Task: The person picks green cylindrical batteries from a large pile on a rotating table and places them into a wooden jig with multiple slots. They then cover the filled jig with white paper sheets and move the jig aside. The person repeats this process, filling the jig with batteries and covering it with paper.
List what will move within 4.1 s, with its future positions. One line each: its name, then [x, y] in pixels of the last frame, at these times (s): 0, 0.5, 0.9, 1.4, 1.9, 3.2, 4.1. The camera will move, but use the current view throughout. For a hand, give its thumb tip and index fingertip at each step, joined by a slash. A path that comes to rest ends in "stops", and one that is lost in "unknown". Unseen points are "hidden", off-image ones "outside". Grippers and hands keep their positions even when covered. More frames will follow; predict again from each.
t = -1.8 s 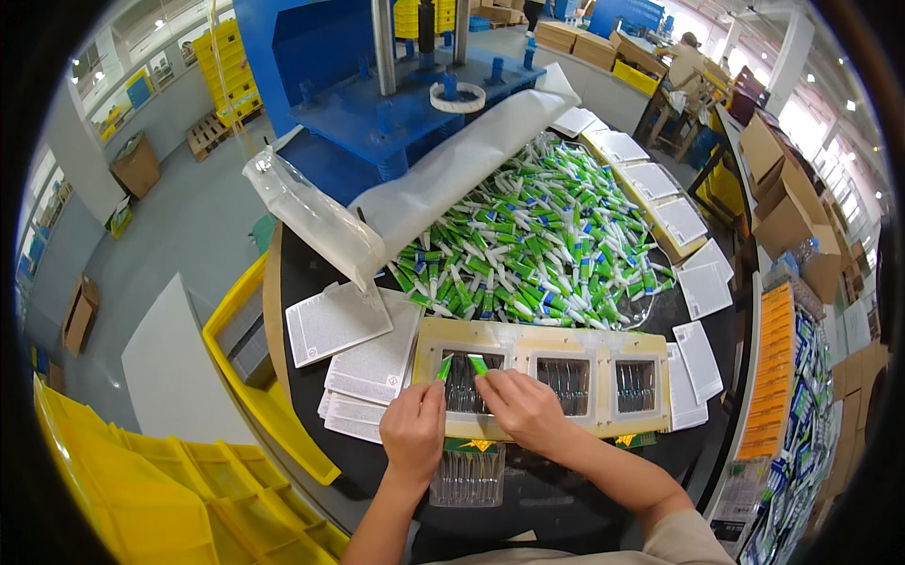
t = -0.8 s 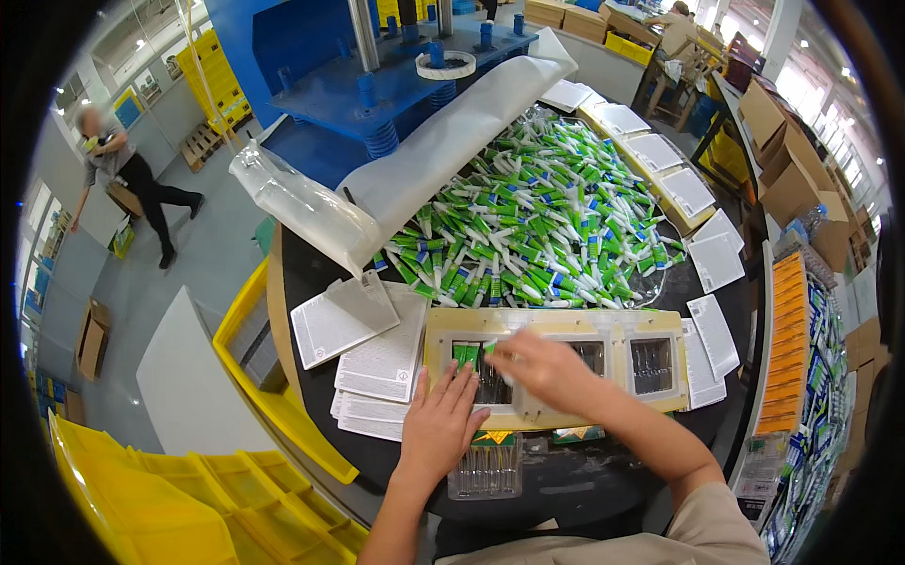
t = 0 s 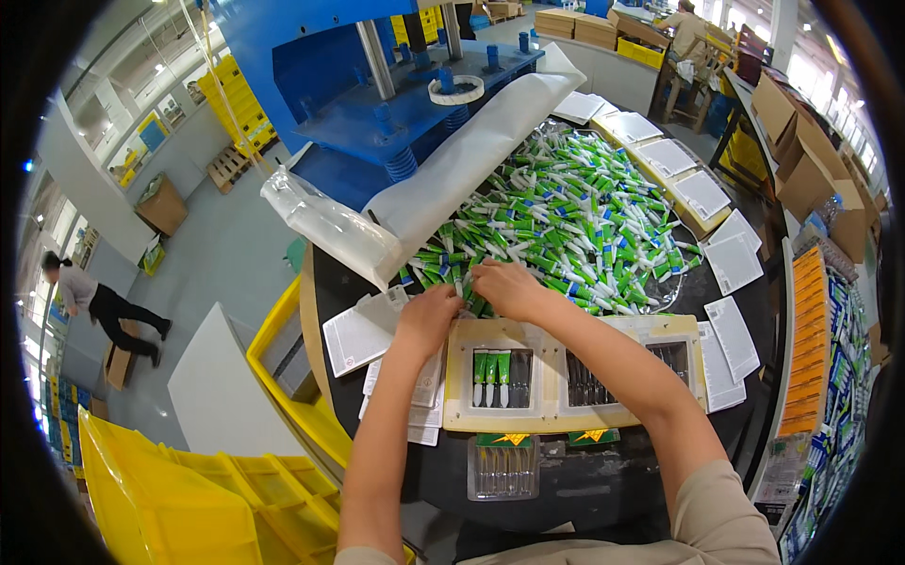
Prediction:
green and white tube: hidden hidden [537, 361] [529, 368] [524, 366] [523, 376] [523, 376]
left hand: [446, 313]/[458, 299] [510, 403]/[522, 387] [523, 412]/[514, 385] [518, 411]/[510, 384] [502, 408]/[508, 383] [578, 406]/[590, 392] [537, 311]/[542, 294]
right hand: [492, 299]/[485, 292] [539, 307]/[541, 298] [551, 398]/[543, 378] [536, 397]/[535, 377] [520, 388]/[531, 364] [582, 299]/[588, 292] [602, 315]/[614, 312]

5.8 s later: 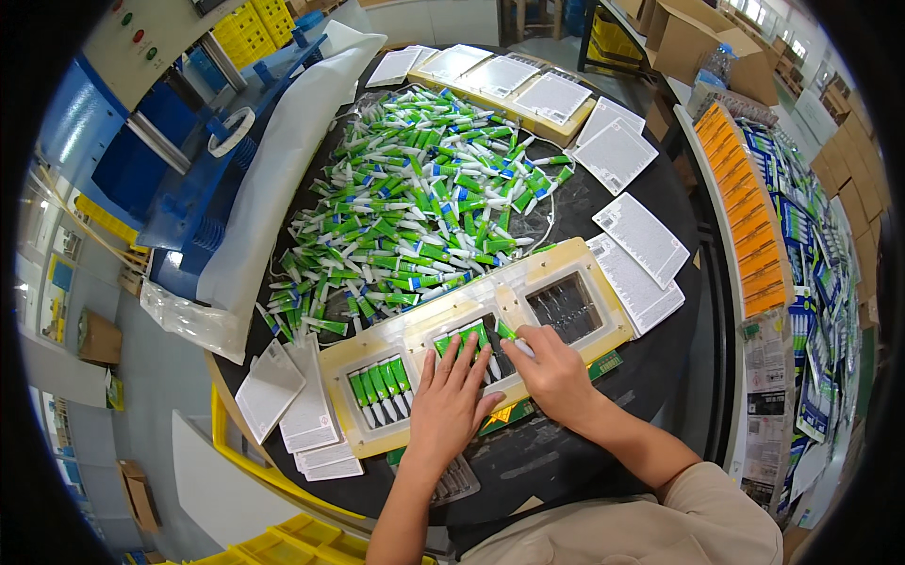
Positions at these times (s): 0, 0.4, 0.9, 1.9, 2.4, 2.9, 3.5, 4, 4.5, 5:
green and white tube: [513, 338] [491, 332] [497, 342] stops
green and white tube: hidden hidden hidden [469, 251] [610, 284] [595, 283] [607, 285] stops
green and white tube: hidden hidden hidden hidden [624, 281] [605, 282] [593, 284] [609, 284] stops
green and white tube: hidden hidden hidden hidden hidden hidden hidden [558, 177] [591, 280] [582, 285]
left hand: [500, 396]/[486, 347] [499, 397]/[485, 347] [414, 292]/[409, 277] [459, 262]/[449, 254] [556, 341]/[558, 318] [552, 380]/[539, 325] [547, 383]/[539, 326] [485, 236]/[495, 211] [502, 243]/[514, 222] [553, 339]/[571, 314]
right hand: [517, 367]/[506, 337] [509, 364]/[501, 338] [505, 243]/[508, 232] [500, 229]/[493, 223] [580, 327]/[581, 305] [558, 330]/[551, 305] [556, 316]/[548, 293] [563, 203]/[559, 195] [570, 314]/[572, 300] [521, 220]/[519, 218]

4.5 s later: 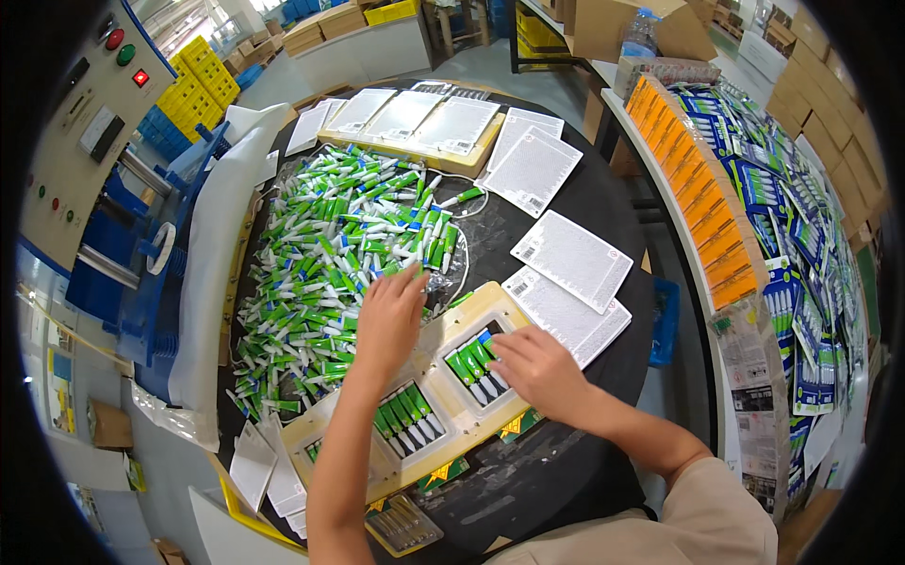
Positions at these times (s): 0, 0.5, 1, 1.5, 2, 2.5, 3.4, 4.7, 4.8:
green and white tube: hidden hidden [537, 296] [507, 340] [499, 338] [508, 348] hidden hidden hidden
white backing card: [571, 260] [571, 260] [571, 260] [571, 260] [571, 260] [571, 257] [490, 367] stops
white backing card: [252, 463] [252, 463] [252, 463] [252, 463] [252, 463] [252, 463] [256, 464] [340, 458] [340, 458]
white backing card: [566, 315] [566, 315] [566, 315] [566, 315] [566, 315] [566, 315] [566, 315] [565, 291] [570, 288]
left hand: [421, 300]/[427, 277] [489, 387]/[503, 359] [512, 385]/[521, 365] [516, 395]/[500, 364] [514, 404]/[499, 364] [480, 419]/[466, 372] [268, 506]/[258, 479] [418, 486]/[382, 456] [416, 485]/[382, 455]
right hand: [498, 362]/[497, 348] [445, 265]/[444, 263] [545, 301]/[544, 289] [533, 372]/[522, 353] [529, 381]/[514, 362] [580, 317]/[554, 295] [531, 408]/[514, 388] [623, 318]/[604, 303] [624, 315]/[612, 304]

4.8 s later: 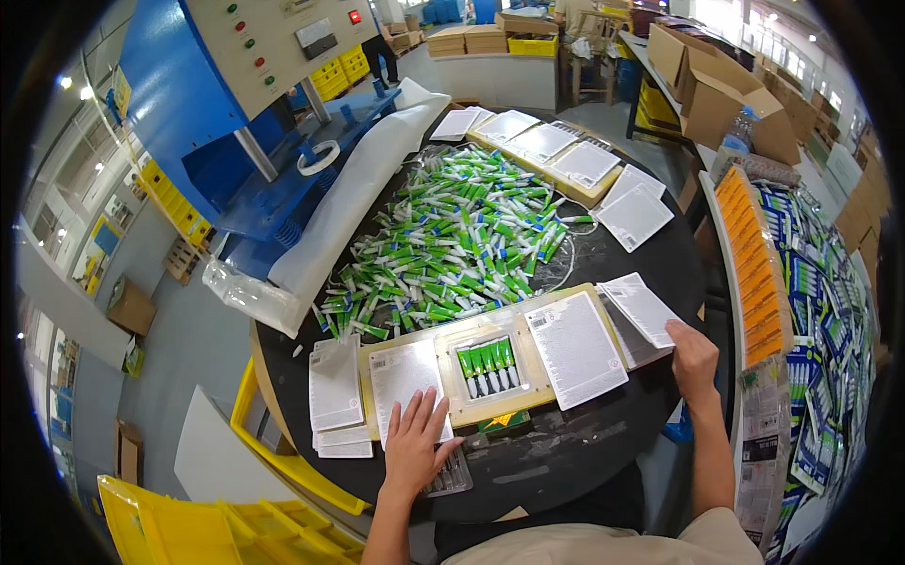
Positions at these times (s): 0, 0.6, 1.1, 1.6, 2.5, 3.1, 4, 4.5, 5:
white backing card: [577, 349] [577, 349] [577, 349] [577, 349] [577, 349] [577, 349] [361, 372] hidden hidden
white backing card: [642, 309] [507, 368] [490, 376] [489, 371] [489, 371] [489, 371] [322, 321] hidden hidden
wooden three-slot jig: [489, 366] [489, 366] [489, 366] [489, 366] [489, 366] [489, 366] [332, 336] hidden hidden
wooden three-slot jig: [543, 153] [543, 153] [543, 153] [543, 153] [543, 153] [543, 153] [604, 250] [541, 345] [495, 370]
white-backed blister pack of tubes: [543, 141] [543, 141] [543, 141] [543, 141] [543, 141] [543, 141] [611, 234] [545, 343] [537, 336]
white-backed blister pack of tubes: [506, 126] [506, 126] [506, 126] [506, 126] [506, 126] [506, 126] [618, 191] [618, 313] [601, 344]
white-backed blister pack of tubes: [587, 164] [587, 164] [587, 164] [587, 164] [587, 164] [587, 164] [615, 295] [478, 397] [429, 401]
clear plastic blister tray: hidden hidden hidden hidden hidden hidden hidden [617, 398] [535, 453]
left hand: [458, 440]/[443, 401] [455, 436]/[436, 397] [443, 432]/[427, 395] [517, 418]/[498, 371] [449, 396]/[418, 358] [376, 400]/[364, 382] [348, 497]/[349, 478] [301, 455]/[315, 435] [290, 447]/[310, 434]
right hand: [676, 344]/[669, 331] [529, 418]/[516, 392] [504, 427]/[492, 400] [529, 383]/[533, 334] [534, 356]/[536, 324] [692, 273]/[693, 277] [672, 390]/[662, 387] [554, 417]/[548, 376] [567, 385]/[565, 354]

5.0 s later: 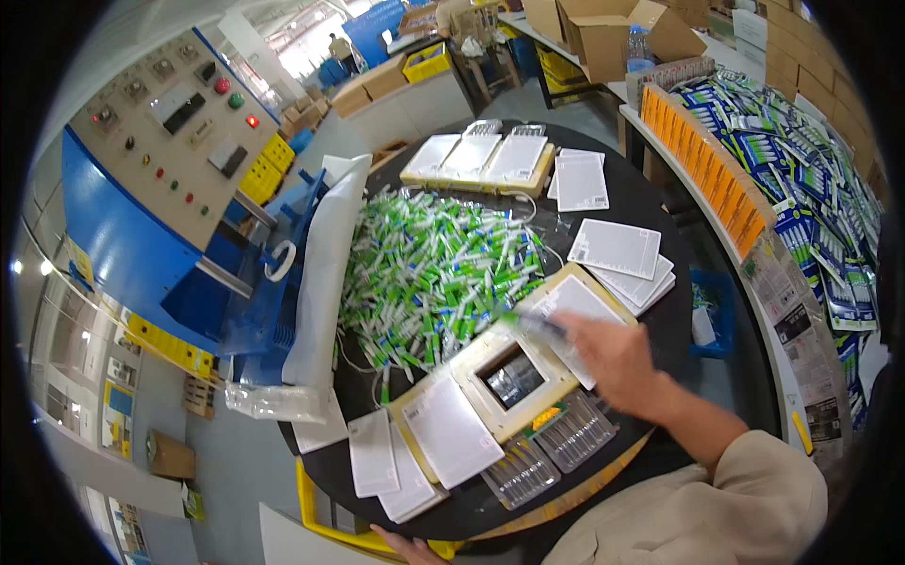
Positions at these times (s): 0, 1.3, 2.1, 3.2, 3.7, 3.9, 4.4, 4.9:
white-backed blister pack of tubes: [542, 328] [503, 447] hidden hidden hidden hidden hidden hidden
white-backed blister pack of tubes: [583, 311] [537, 440] hidden hidden hidden hidden hidden hidden
white-backed blister pack of tubes: [451, 428] [434, 405] hidden hidden hidden hidden hidden hidden
clear plastic blister tray: hidden hidden hidden [490, 501] [439, 426] stops
clear plastic blister tray: [575, 431] [575, 431] [575, 431] [580, 429] [570, 432] [568, 434] [562, 435] [504, 383]
left hand: [363, 522]/[377, 504] [412, 443]/[418, 422] [489, 483]/[481, 472] [493, 524]/[489, 521] [445, 455]/[440, 451] [461, 457]/[452, 454] [572, 466]/[552, 461] [569, 467]/[552, 456]
right hand: [569, 361]/[553, 335] [545, 411]/[544, 405] [765, 224]/[760, 220] [599, 454]/[599, 448] [592, 459]/[588, 455] [589, 461]/[586, 456] [577, 456]/[575, 451] [535, 414]/[532, 408]

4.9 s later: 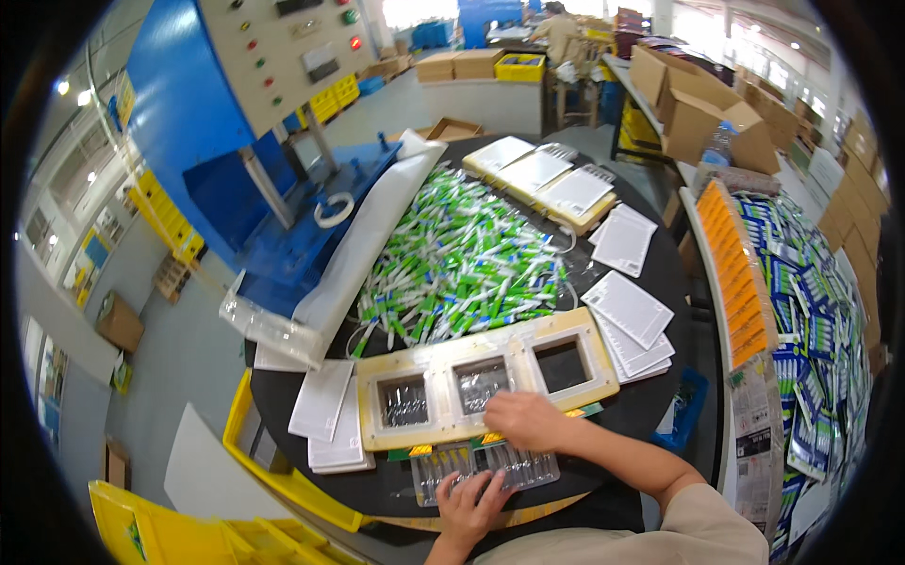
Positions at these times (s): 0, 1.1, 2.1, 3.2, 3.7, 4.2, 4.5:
left hand: [509, 489]/[500, 472] [482, 445]/[468, 422] [498, 435]/[484, 407] [437, 334]/[423, 328] [389, 423]/[395, 408] [396, 424]/[390, 405] [415, 432]/[391, 409]
right hand: [499, 427]/[500, 420] [483, 431]/[482, 415] [576, 330]/[576, 325] [426, 294]/[447, 292] [432, 425]/[412, 408] [424, 426]/[408, 411] [414, 376]/[402, 367]

